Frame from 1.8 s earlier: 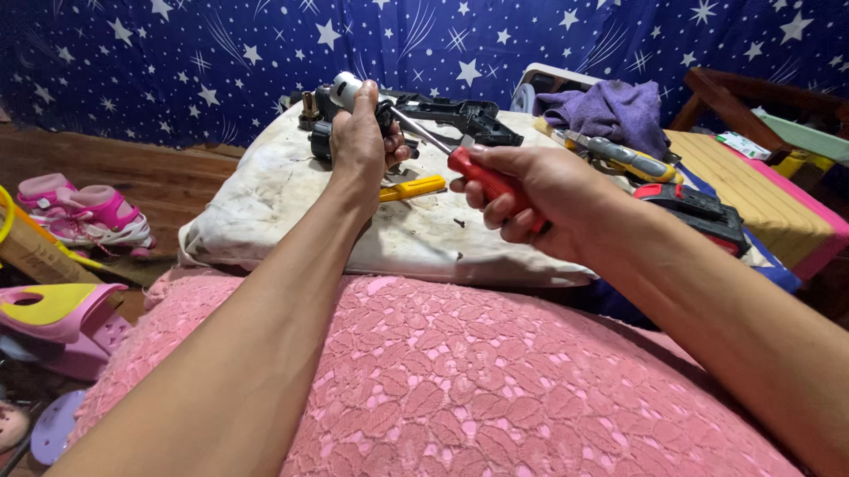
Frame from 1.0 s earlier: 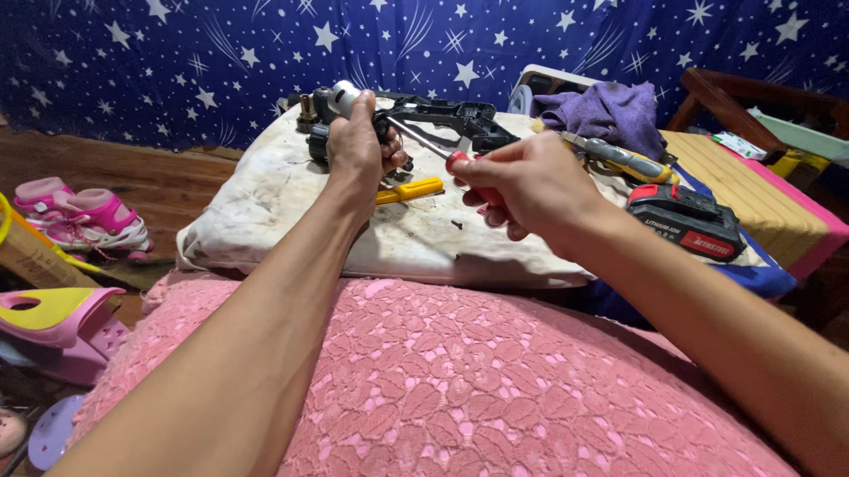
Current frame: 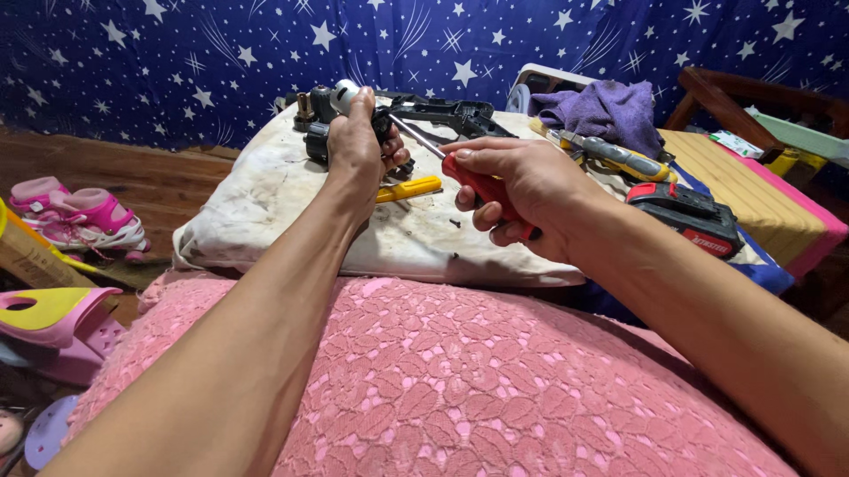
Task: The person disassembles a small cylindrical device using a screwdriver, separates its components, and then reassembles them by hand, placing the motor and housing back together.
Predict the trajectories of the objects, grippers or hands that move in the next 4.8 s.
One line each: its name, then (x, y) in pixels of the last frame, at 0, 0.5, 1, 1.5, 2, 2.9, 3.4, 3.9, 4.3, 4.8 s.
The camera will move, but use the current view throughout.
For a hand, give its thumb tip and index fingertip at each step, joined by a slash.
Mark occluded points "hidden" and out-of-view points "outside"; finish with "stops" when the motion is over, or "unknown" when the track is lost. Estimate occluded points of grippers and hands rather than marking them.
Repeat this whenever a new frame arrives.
red-handled screwdriver: (463, 171) (456, 176) (451, 188) (454, 188) (454, 192) (456, 190) stops
silver motor with black end cap: (358, 106) (338, 108) (354, 109) stops
left hand: (361, 90)/(377, 118) (311, 91)/(358, 101) (329, 85)/(372, 102) (332, 89)/(376, 101) (339, 85)/(382, 97) (335, 91)/(368, 105) (337, 93)/(371, 105) (343, 89)/(373, 103) (335, 94)/(368, 105) (336, 91)/(373, 103)
right hand: (456, 153)/(439, 156) (448, 168)/(439, 162) (445, 186)/(436, 180) (446, 186)/(439, 179) (450, 189)/(440, 184) (451, 185)/(446, 181) stops

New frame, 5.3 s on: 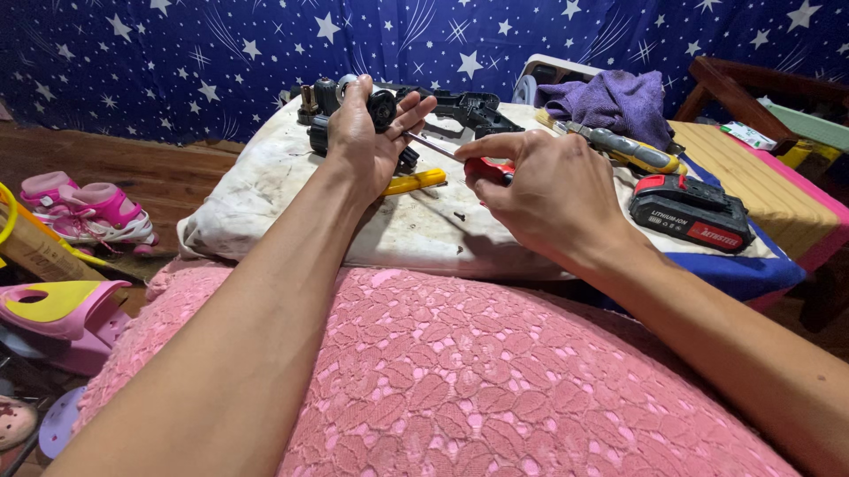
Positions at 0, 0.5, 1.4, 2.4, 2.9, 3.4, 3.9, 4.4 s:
left hand: (357, 81)/(383, 95) (360, 81)/(386, 96) (332, 85)/(380, 93) (343, 94)/(398, 89) (339, 100)/(387, 96) (339, 107)/(389, 100) stops
right hand: (474, 176)/(463, 156) (466, 176)/(462, 168) (473, 152)/(465, 141) (457, 167)/(450, 154) (457, 165)/(450, 151) (459, 165)/(453, 150) (458, 168)/(451, 153) (459, 172)/(453, 157)

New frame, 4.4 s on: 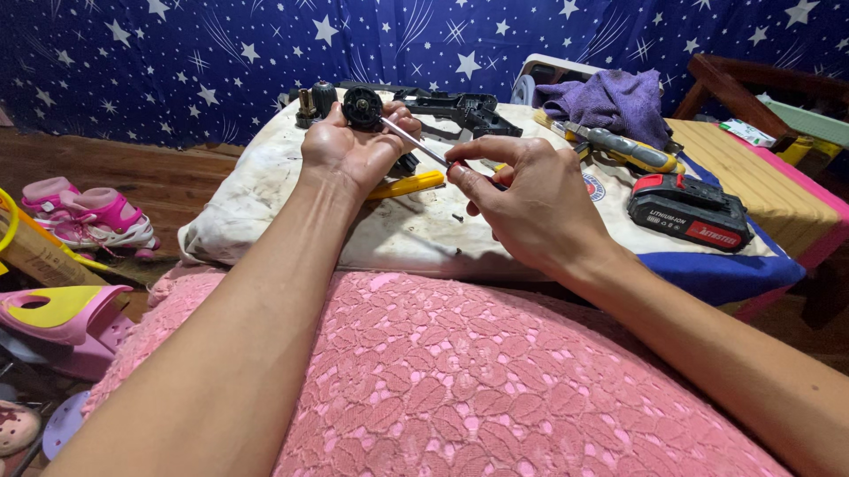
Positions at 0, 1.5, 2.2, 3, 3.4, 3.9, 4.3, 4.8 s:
red-handled screwdriver: (456, 168) (453, 169) (462, 166) (468, 171) stops
silver motor with black end cap: (362, 106) (366, 101) (372, 100) stops
left hand: (341, 107)/(382, 105) (334, 102)/(387, 96) (348, 89)/(388, 100) (358, 81)/(390, 94) (359, 79)/(388, 93) (364, 81)/(390, 92) stops
right hand: (455, 172)/(448, 157) (448, 166)/(443, 151) (463, 173)/(460, 154) (453, 179)/(476, 158) (461, 180)/(481, 176) (478, 168)/(489, 198) (462, 175)/(487, 180) (468, 179)/(485, 178)

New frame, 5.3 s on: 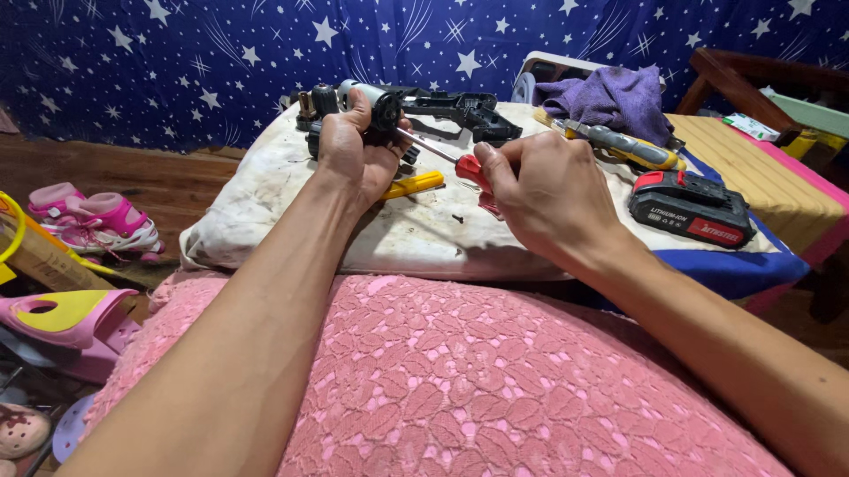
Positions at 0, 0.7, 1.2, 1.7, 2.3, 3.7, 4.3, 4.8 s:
right hand: (479, 155)/(488, 180) (470, 162)/(483, 176) (456, 183)/(478, 167) (470, 178)/(487, 180) (463, 180)/(480, 170) (448, 186)/(476, 162) (459, 174)/(475, 196) (455, 180)/(479, 184)

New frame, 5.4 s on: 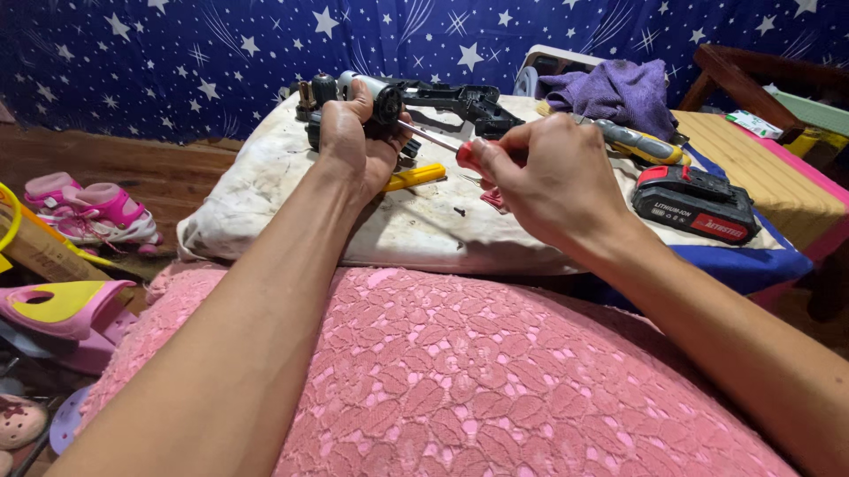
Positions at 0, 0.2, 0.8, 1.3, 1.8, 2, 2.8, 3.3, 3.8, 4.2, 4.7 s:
red-handled screwdriver: (468, 156) (470, 158) (466, 155) (480, 153) (470, 163) (464, 173) (465, 178) (485, 152) (497, 138) (487, 152) (482, 166)
silver motor with black end cap: (370, 94) (370, 94) (368, 93) (376, 97) (375, 100) (375, 100) (377, 104) (366, 95) (383, 77) (397, 97) (395, 114)
left hand: (363, 86)/(381, 90) (360, 84)/(378, 89) (363, 88)/(379, 90) (366, 92)/(386, 88) (367, 79)/(387, 89) (367, 82)/(385, 88) (371, 91)/(384, 94) (356, 73)/(380, 90) (399, 84)/(386, 101) (409, 116)/(396, 128) (396, 146)/(386, 114)
right hand: (473, 157)/(486, 170) (459, 178)/(484, 151) (472, 168)/(491, 172) (478, 162)/(488, 141) (464, 174)/(483, 161) (467, 175)/(480, 189) (459, 172)/(466, 203) (486, 161)/(488, 179) (504, 147)/(519, 152) (483, 154)/(502, 154) (450, 95)/(442, 74)

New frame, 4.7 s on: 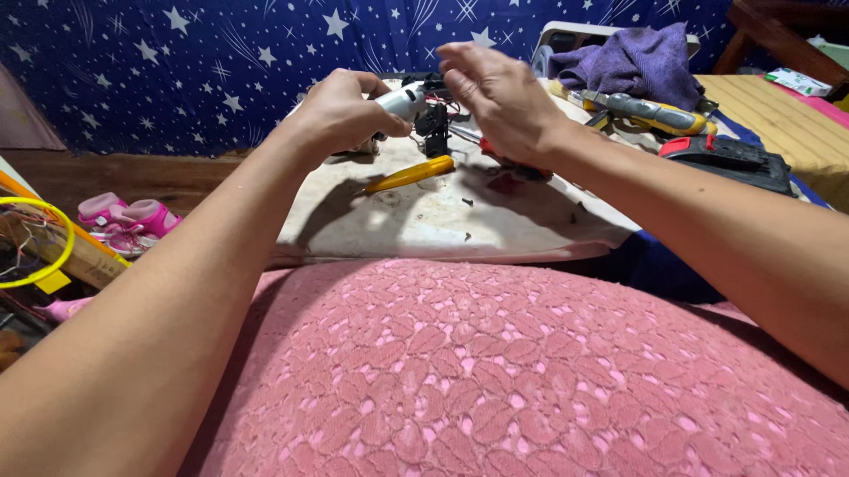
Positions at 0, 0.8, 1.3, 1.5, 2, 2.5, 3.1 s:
black and beige cylindrical gearbox housing: (356, 146) (356, 146) (356, 146) (356, 146) (350, 121) (335, 117) (334, 110)
left hand: (402, 137)/(391, 104) (404, 144)/(406, 113) (341, 142)/(336, 96) (348, 158)/(345, 107) (354, 155)/(352, 119) (337, 106)/(340, 108) (341, 106)/(343, 109)
right hand: (451, 78)/(442, 57) (410, 138)/(415, 116) (419, 116)/(426, 98) (414, 114)/(420, 103) (417, 109)/(412, 109) unknown

